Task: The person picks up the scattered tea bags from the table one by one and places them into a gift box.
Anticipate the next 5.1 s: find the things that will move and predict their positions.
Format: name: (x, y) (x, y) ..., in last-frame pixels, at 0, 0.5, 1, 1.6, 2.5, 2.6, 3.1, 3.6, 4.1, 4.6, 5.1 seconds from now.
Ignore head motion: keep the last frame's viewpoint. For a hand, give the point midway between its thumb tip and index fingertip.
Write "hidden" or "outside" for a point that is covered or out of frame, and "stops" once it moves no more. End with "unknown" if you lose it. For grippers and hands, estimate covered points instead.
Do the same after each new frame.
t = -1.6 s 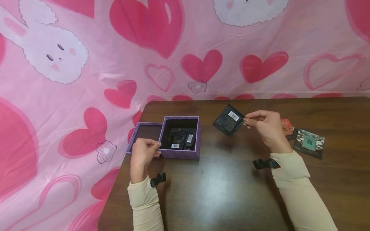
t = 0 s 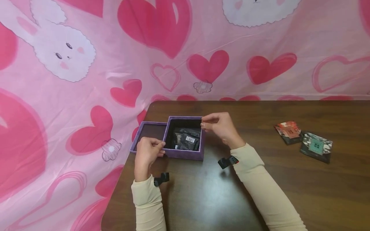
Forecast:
red-orange patterned tea bag: (289, 132) (289, 132) (289, 132) (289, 132) (289, 132) (289, 132) (289, 132) (288, 131) (287, 128) (282, 115) (267, 110)
right hand: (202, 122) (219, 119) (239, 118) (257, 118) (288, 117) (291, 118) (292, 122) (294, 121) (300, 118) (298, 107) (282, 103)

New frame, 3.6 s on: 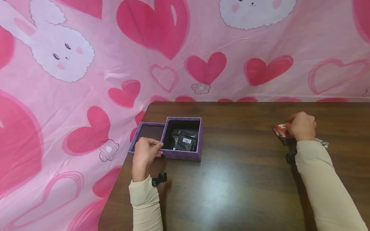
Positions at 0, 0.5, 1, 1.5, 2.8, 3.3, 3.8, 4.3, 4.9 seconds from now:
red-orange patterned tea bag: (283, 132) (282, 129) (277, 116) (262, 111) (211, 117) (189, 125) (183, 139) stops
right hand: (291, 122) (297, 120) (295, 109) (279, 104) (225, 111) (203, 119) (199, 121) (212, 120) (236, 122)

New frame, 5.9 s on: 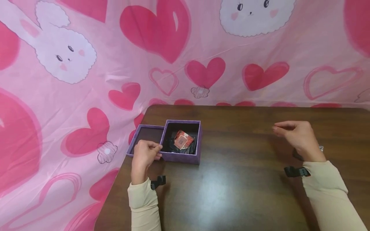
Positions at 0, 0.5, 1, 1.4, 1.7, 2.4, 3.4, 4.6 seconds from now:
teal patterned tea bag: (298, 154) (298, 154) (298, 154) (298, 154) (298, 154) (306, 150) (297, 137) (240, 122)
right hand: (276, 127) (295, 130) (310, 134) (326, 139) (325, 143) (322, 147) (323, 141) (260, 119)

